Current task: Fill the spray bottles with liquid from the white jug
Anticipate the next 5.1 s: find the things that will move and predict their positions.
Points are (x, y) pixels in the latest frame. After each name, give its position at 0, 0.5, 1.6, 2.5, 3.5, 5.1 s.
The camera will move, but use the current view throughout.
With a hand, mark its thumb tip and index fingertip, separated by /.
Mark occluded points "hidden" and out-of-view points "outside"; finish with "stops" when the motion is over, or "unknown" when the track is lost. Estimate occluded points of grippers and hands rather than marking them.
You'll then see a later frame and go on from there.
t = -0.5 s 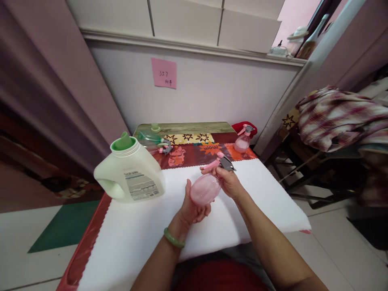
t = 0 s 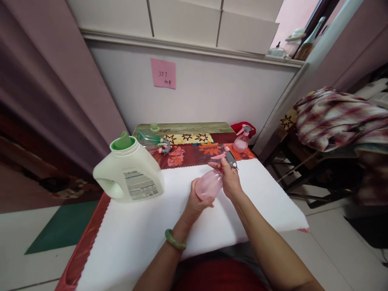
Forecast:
left hand: (214, 199)/(204, 179) (208, 195)/(200, 179) (187, 179)/(213, 194) (188, 181)/(209, 183) (193, 182)/(217, 196) (220, 198)/(191, 177)
right hand: (222, 157)/(217, 165) (224, 158)/(221, 169) (224, 162)/(213, 168) (217, 159)/(211, 169) (220, 166)/(212, 170) (228, 160)/(223, 168)

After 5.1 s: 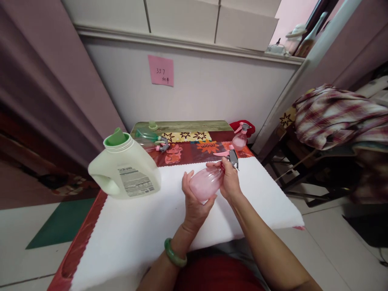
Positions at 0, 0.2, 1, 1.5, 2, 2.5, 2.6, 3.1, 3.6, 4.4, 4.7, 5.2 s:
pink spray bottle with grey trigger head: (209, 181) (211, 179) (218, 185) (225, 188) (220, 187) (219, 186) (219, 187) (219, 193) (209, 189) (245, 154) (248, 149) (249, 152)
left hand: (215, 195)/(186, 174) (198, 183)/(196, 170) (224, 202)/(205, 183) (207, 179)/(223, 184) (233, 206)/(199, 178) (216, 190)/(214, 180) (225, 200)/(208, 180) (204, 178)/(221, 184) (197, 180)/(214, 181) (204, 187)/(199, 177) stops
right hand: (223, 157)/(217, 165) (230, 158)/(223, 166) (234, 158)/(229, 168) (242, 163)/(237, 174) (240, 158)/(235, 168) (239, 161)/(233, 172) (239, 160)/(233, 170) (235, 171)/(232, 180) (218, 183)/(215, 173) (238, 159)/(248, 153) (243, 152)/(253, 148) (246, 158)/(259, 153)

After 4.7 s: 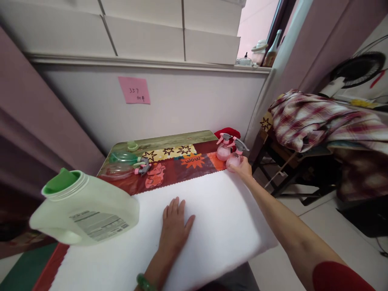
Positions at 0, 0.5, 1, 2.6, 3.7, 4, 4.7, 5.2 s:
clear pink bottle body: (119, 171) (119, 171) (119, 171) (169, 257) (170, 268) (169, 274) (173, 251) (165, 207)
grey and pink spray head with tube: (143, 169) (143, 169) hidden hidden (227, 199) (221, 200) (267, 161) (232, 186)
left hand: (190, 215)/(185, 202) (190, 216)/(183, 202) (156, 171)/(150, 167) (225, 238)/(193, 187) (157, 248)/(183, 224) (172, 254)/(185, 235) (161, 254)/(179, 242) (175, 213)/(162, 201)
right hand: (229, 165)/(239, 159) (232, 173)/(244, 165) (215, 182)/(215, 182) unknown

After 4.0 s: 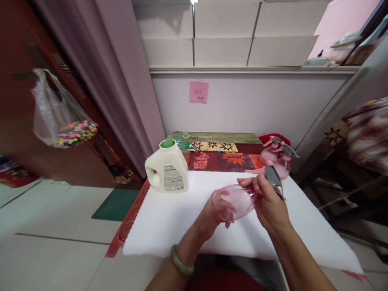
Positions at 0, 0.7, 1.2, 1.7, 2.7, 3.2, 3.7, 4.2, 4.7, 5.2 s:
clear pink bottle body: (234, 202) (224, 203) (214, 178) (228, 169) stops
grey and pink spray head with tube: (272, 179) (334, 151) (273, 185) (268, 188) stops
white jug with green spout: (168, 169) (168, 169) (168, 169) (168, 169) (168, 169) (168, 170) (175, 169) (182, 167) (171, 184) (166, 179)
left hand: (226, 202)/(231, 200) (216, 202)/(225, 204) (222, 184)/(210, 175) (233, 176)/(223, 164) (188, 205)/(186, 202) (172, 205)/(171, 203) (168, 191)/(169, 188) (167, 179)/(174, 175) (178, 199)/(166, 187) (178, 192)/(165, 180)
right hand: (260, 172)/(258, 191) (328, 142)/(313, 163) (274, 191)/(275, 186) (277, 192)/(277, 182) (187, 176)/(198, 153) (162, 158)/(173, 148) unknown

